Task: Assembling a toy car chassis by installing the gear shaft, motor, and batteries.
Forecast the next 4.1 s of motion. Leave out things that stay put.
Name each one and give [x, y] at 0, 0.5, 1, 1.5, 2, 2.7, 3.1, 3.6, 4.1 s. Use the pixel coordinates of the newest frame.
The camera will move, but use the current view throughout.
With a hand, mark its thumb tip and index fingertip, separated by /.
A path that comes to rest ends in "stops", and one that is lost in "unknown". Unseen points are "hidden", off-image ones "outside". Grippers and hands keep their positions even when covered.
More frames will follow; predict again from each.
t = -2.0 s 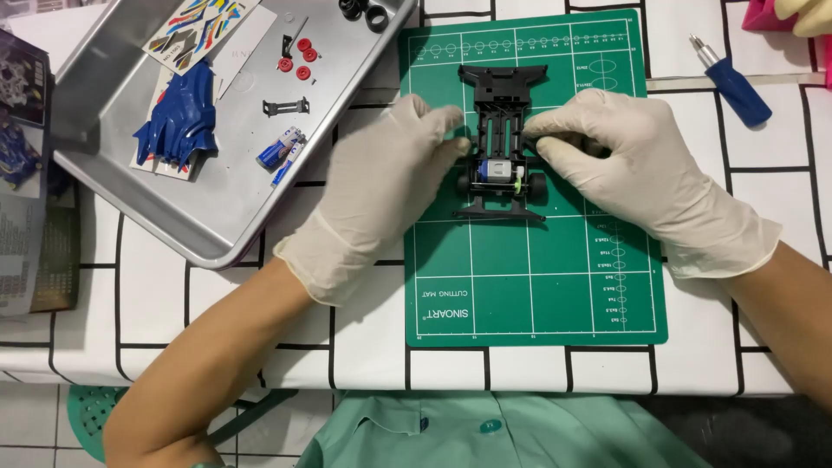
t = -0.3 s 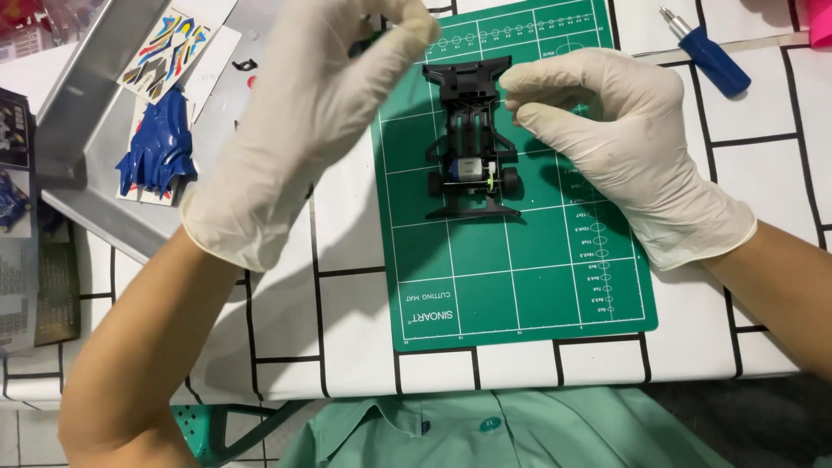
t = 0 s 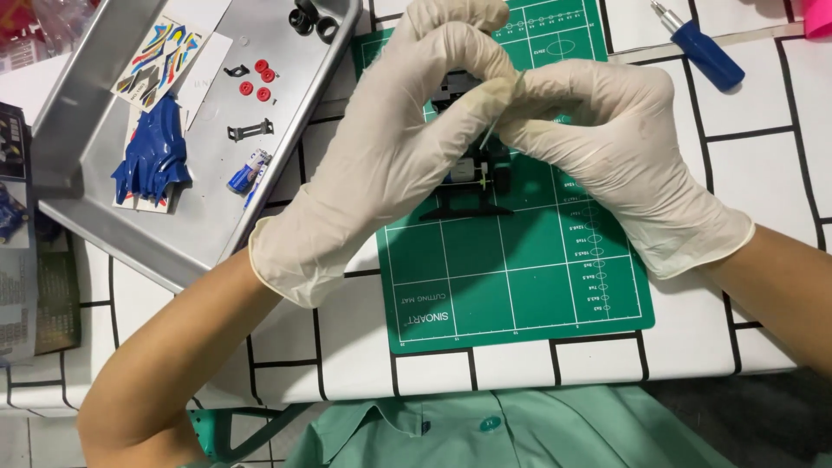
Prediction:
thin metal axle shaft: [501, 114] [522, 94] [514, 88] [510, 100] [507, 101] [467, 141] [455, 149] [454, 152] [462, 159]
small black wheel hub: [300, 21] [300, 21] [300, 21] hidden hidden [457, 144] [448, 148] [446, 152] [444, 162]
left hand: [500, 85]/[500, 94] [477, 59]/[485, 32] [284, 25]/[265, 31] [298, 26]/[282, 25] unknown
right hand: [495, 128]/[502, 90] [502, 123]/[505, 106] [518, 105]/[498, 106] [519, 106]/[494, 104] [507, 103]/[495, 107] [484, 151]/[476, 137] [483, 155]/[476, 144] [486, 158]/[478, 146] [495, 155]/[482, 163]

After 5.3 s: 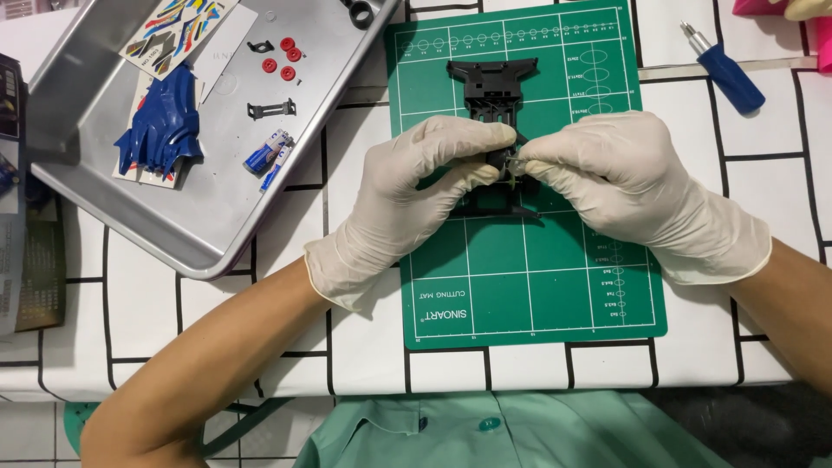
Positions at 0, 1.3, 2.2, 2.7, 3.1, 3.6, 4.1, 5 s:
thin metal axle shaft: [517, 159] [518, 161] [515, 170] [519, 178] hidden hidden hidden hidden
small black wheel hub: [499, 157] [499, 171] [503, 173] [501, 179] [501, 180] [501, 183] [502, 181] hidden
left hand: [496, 170]/[501, 139] [497, 178]/[504, 149] [498, 186]/[505, 151] [501, 195]/[506, 158] [503, 201]/[507, 158] [499, 192]/[504, 162] [501, 207]/[505, 159] [511, 189]/[527, 190]
right hand: [527, 170]/[525, 159] [524, 181]/[522, 169] [524, 176]/[526, 166] [529, 188]/[521, 179] [559, 159]/[531, 169] [528, 190]/[517, 183] [524, 178]/[522, 173] [530, 193]/[511, 190]

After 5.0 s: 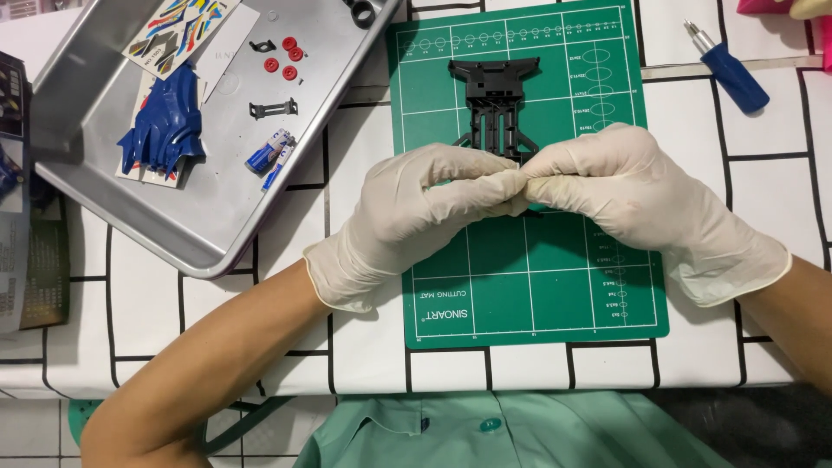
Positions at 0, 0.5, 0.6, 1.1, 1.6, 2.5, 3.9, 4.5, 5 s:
left hand: [512, 191]/[528, 191] [502, 211]/[513, 188] [506, 211]/[504, 179] [500, 205]/[505, 168] [512, 217]/[506, 169] [506, 207]/[505, 160] [505, 222]/[505, 183] [503, 211]/[504, 180] [515, 202]/[508, 171]
right hand: [531, 195]/[512, 192] [525, 203]/[506, 205] [523, 203]/[505, 202] [527, 178]/[523, 175] [535, 186]/[520, 180] [540, 168]/[537, 175] [521, 193]/[521, 192] [525, 197]/[527, 172] [516, 190]/[520, 177]

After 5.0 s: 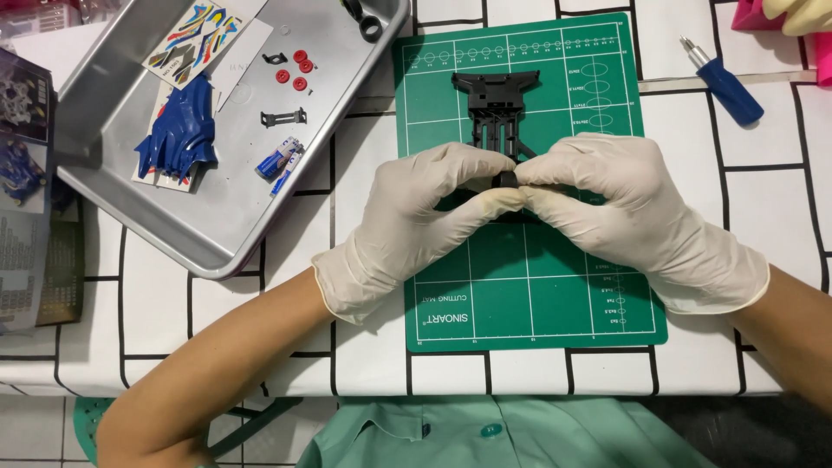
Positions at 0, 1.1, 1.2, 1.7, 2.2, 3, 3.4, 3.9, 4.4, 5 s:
small black wheel hub: [507, 179] [517, 162] [517, 163] [521, 152] [509, 184] [505, 201] [506, 206] [510, 213] [508, 216] [510, 221]
black rubber tire: [352, 7] [349, 2] [349, 0] [418, 45] [492, 184] [481, 208] [483, 213] [490, 217] [485, 221] [482, 228]
left hand: [513, 203]/[506, 174] [336, 18]/outside [343, 17]/outside [428, 75]/[415, 64] [495, 212]/[475, 190] [497, 234]/[493, 184] [498, 239]/[485, 196] [493, 240]/[497, 200] [495, 245]/[491, 204] [503, 251]/[490, 212]
right hand: [515, 193]/[518, 180] [526, 172]/[529, 164] [525, 172]/[530, 166] [528, 160]/[532, 151] [517, 189]/[516, 179] [509, 203]/[508, 195] [510, 208]/[517, 204] [514, 216]/[519, 208] stops

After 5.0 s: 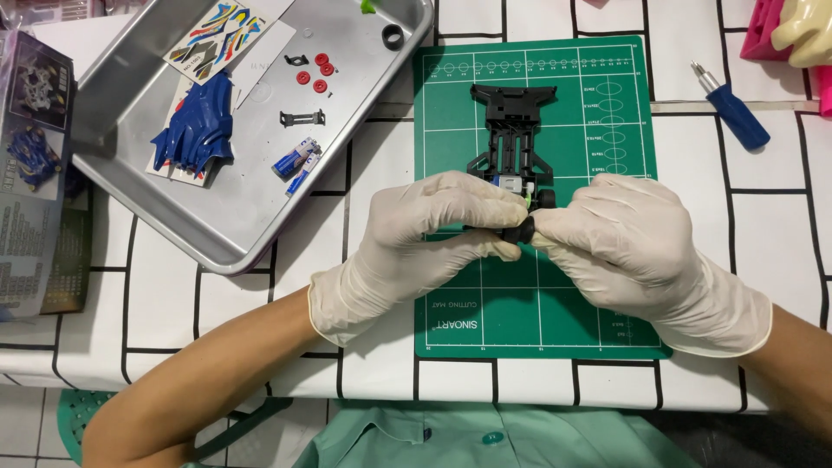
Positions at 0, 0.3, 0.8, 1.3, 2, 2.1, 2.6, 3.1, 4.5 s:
black rubber tire: [512, 234] [514, 238] [514, 239] [515, 240] [514, 223] [513, 215] [515, 224] [516, 225] [515, 235]
left hand: [522, 258]/[513, 220] [522, 258]/[513, 226] [513, 263]/[509, 229] [513, 265]/[507, 227] [517, 250]/[516, 206] [518, 244]/[517, 194] [510, 248]/[516, 205] [513, 253]/[518, 206] [511, 246]/[519, 217]
right hand: [533, 231]/[536, 222] [533, 230]/[536, 224] [534, 231]/[536, 227] [533, 236]/[534, 233] [529, 224]/[532, 220] [530, 209]/[534, 216] [526, 224]/[532, 217] stops

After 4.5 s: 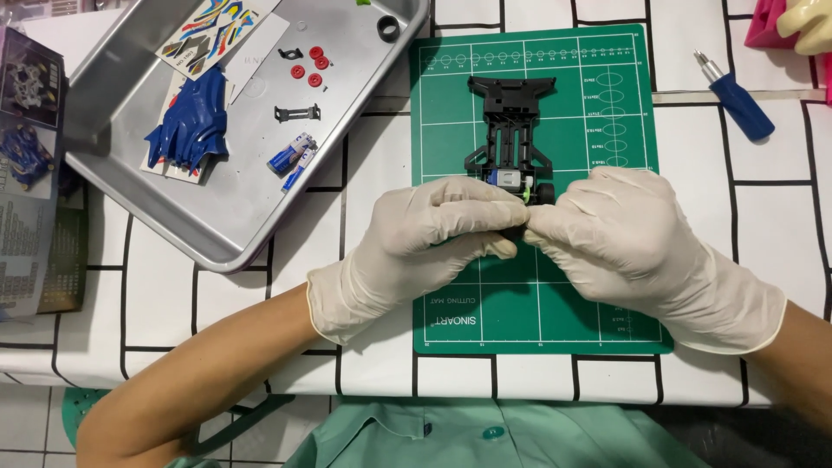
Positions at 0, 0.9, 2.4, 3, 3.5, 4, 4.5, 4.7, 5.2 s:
small black wheel hub: hidden [522, 227] [518, 221] [517, 219] [514, 226] [516, 226] [519, 223] [520, 216] [524, 210]
black rubber tire: [514, 233] [518, 227] [515, 221] [514, 219] [511, 226] [513, 226] [517, 223] [518, 216] [521, 210]
left hand: [509, 244]/[517, 215] [500, 237]/[504, 210] [515, 244]/[517, 204] [516, 245]/[520, 203] [517, 248]/[523, 212] [517, 254]/[520, 208] [515, 254]/[522, 200] [515, 241]/[518, 196] [516, 247]/[516, 191]

